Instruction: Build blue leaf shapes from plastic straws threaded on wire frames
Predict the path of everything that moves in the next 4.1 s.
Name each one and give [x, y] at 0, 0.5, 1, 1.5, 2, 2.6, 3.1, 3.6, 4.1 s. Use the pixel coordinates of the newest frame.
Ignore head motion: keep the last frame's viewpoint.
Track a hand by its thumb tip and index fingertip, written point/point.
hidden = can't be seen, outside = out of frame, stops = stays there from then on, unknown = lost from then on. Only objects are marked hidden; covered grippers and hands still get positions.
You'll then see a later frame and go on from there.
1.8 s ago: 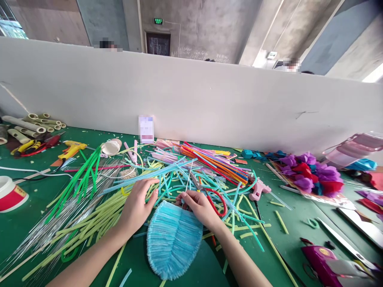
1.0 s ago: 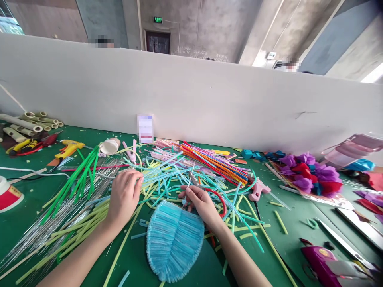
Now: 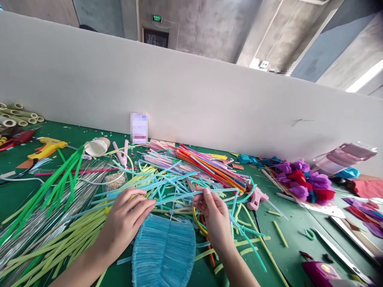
light blue fuzzy straw: [187, 195] [235, 205] [237, 209] [209, 208] [214, 213] [214, 216] [215, 218] [227, 218] [207, 221]
left hand: [150, 207]/[156, 204] [154, 210]/[158, 205] [156, 214]/[160, 209] [150, 207]/[151, 212] [152, 214]/[157, 219] [154, 217]/[156, 222] [156, 221]/[158, 231] [162, 217]/[170, 217] [163, 217]/[165, 211]
right hand: [206, 189]/[196, 191] [257, 200]/[246, 203] [254, 202]/[243, 205] [236, 201]/[230, 204] [226, 201]/[221, 208] [224, 205]/[219, 212] [224, 206]/[219, 215] [230, 210]/[221, 216] [193, 224]/[191, 224]

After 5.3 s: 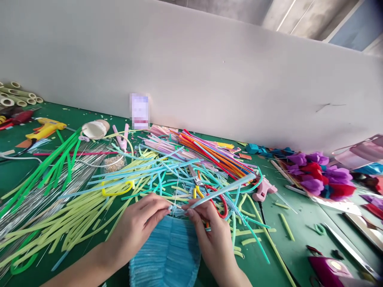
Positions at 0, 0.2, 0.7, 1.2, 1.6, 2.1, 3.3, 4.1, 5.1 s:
blue leaf on wire frame: [167, 253] [167, 258] [163, 262] [165, 263] [165, 268] [167, 273] [162, 274] [163, 274] [170, 270]
light blue fuzzy straw: [209, 196] [212, 197] [205, 198] [202, 198] [208, 206] [215, 217] [173, 193] [168, 197] [136, 205]
left hand: [164, 209]/[171, 210] [167, 213]/[173, 215] [170, 214]/[175, 218] [169, 215]/[173, 219] [171, 219]/[175, 222] [171, 227]/[180, 232] [176, 225]/[177, 219] [181, 225]/[181, 216] [171, 215]/[175, 219]
right hand: [193, 208]/[188, 205] [194, 207]/[188, 207] [190, 210]/[186, 212] [187, 214]/[183, 217] [187, 218]/[182, 217] [192, 221]/[184, 220] [184, 218]/[180, 221] [182, 219]/[178, 220] [203, 202]/[200, 208]

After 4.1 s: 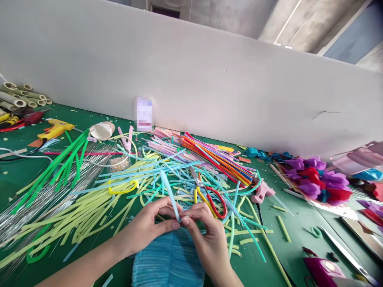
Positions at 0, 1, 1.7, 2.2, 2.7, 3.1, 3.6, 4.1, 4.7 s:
blue leaf on wire frame: [169, 260] [175, 257] [176, 246] [163, 228] [163, 236] [165, 242] [167, 242] [169, 239] [169, 232]
light blue fuzzy straw: [171, 196] [141, 203] [141, 201] [136, 184] [151, 184] [150, 186] [153, 190] [150, 191] [141, 186]
left hand: [183, 222]/[183, 214] [173, 213]/[177, 217] [167, 203]/[163, 209] [158, 185]/[157, 190] [166, 196]/[162, 182] [170, 204]/[168, 193] [169, 207]/[168, 199] [170, 204]/[166, 198] [171, 200]/[165, 193]
right hand: [184, 217]/[180, 217] [204, 201]/[201, 207] [215, 200]/[210, 207] [199, 204]/[196, 207] [194, 206]/[190, 209] [191, 210]/[188, 200] [193, 211]/[193, 217] [194, 216]/[189, 214] [200, 209]/[191, 206]

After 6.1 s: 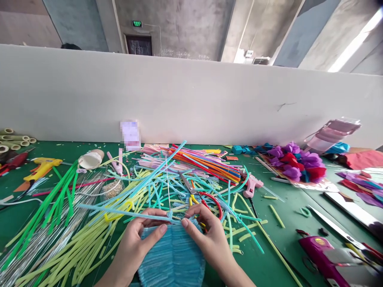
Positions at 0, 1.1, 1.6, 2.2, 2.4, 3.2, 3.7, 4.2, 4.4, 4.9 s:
blue leaf on wire frame: [172, 257] [175, 261] [175, 261] [175, 261] [175, 261] [175, 261] [175, 261] [178, 264] [180, 260] [181, 256]
light blue fuzzy straw: [136, 214] [135, 210] [135, 221] [133, 222] [132, 223] [136, 220] [138, 219] [143, 218] [147, 211] [153, 198]
left hand: [167, 221]/[165, 215] [168, 223]/[171, 221] [170, 227]/[172, 223] [167, 224]/[170, 229] [167, 224]/[169, 229] [166, 225]/[169, 228] [168, 225]/[170, 229] [171, 229]/[175, 232] [162, 218]/[164, 212] [131, 199]/[101, 183]
right hand: [184, 217]/[187, 217] [184, 223]/[178, 222] [183, 230]/[180, 220] [185, 224]/[182, 215] [186, 223]/[184, 215] [189, 227]/[188, 217] [189, 228]/[186, 220] [179, 228]/[179, 231] [181, 224]/[183, 230] [186, 216]/[187, 222]

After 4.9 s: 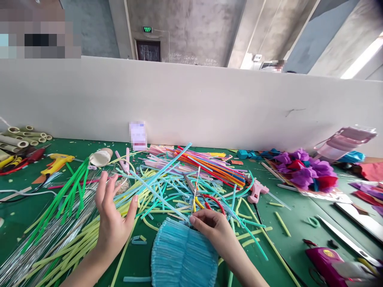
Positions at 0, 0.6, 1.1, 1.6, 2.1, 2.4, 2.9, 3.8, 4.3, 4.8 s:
blue leaf on wire frame: [184, 255] [184, 256] [181, 260] [179, 264] [180, 265] [181, 263] [181, 264] [181, 266] [181, 267] [182, 242]
light blue fuzzy straw: [158, 197] [160, 202] [172, 215] [176, 240] [169, 259] [168, 251] [173, 242] [175, 248] [173, 226] [172, 208]
left hand: [138, 197]/[113, 179] [142, 202]/[151, 192] [159, 217]/[164, 212] [164, 225]/[172, 222] [167, 231]/[179, 219] [158, 240]/[173, 208] [164, 221]/[176, 213] [164, 225]/[169, 233] [158, 213]/[165, 210] [140, 196]/[136, 186]
right hand: [189, 216]/[190, 223] [190, 216]/[190, 223] [186, 220]/[186, 225] [183, 225]/[183, 229] [184, 228]/[184, 228] [187, 224]/[185, 226] [188, 223]/[186, 226] [191, 226]/[189, 227] [195, 225]/[192, 226] [203, 210]/[199, 215]

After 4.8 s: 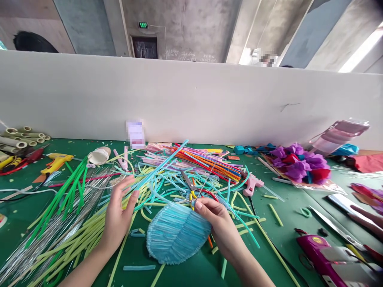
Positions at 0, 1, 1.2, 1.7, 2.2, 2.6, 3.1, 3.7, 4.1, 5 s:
blue leaf on wire frame: [177, 233] [168, 178] [166, 177] [165, 176] [168, 179] [169, 180] [170, 179] stops
left hand: [137, 192]/[133, 182] [166, 155]/[164, 151] [166, 156]/[163, 158] [167, 163]/[165, 164] [171, 168]/[166, 172] [173, 168]/[167, 174] [173, 168]/[166, 173] [173, 169]/[170, 173] [174, 169]/[171, 172] [173, 166]/[171, 167]
right hand: [197, 202]/[194, 208] [181, 155]/[177, 159] [178, 162]/[175, 162] [167, 186]/[170, 181] [183, 164]/[182, 164] [185, 164]/[186, 167] [194, 161]/[186, 160] [187, 167]/[183, 169] [186, 164]/[185, 169] [190, 161]/[190, 167]

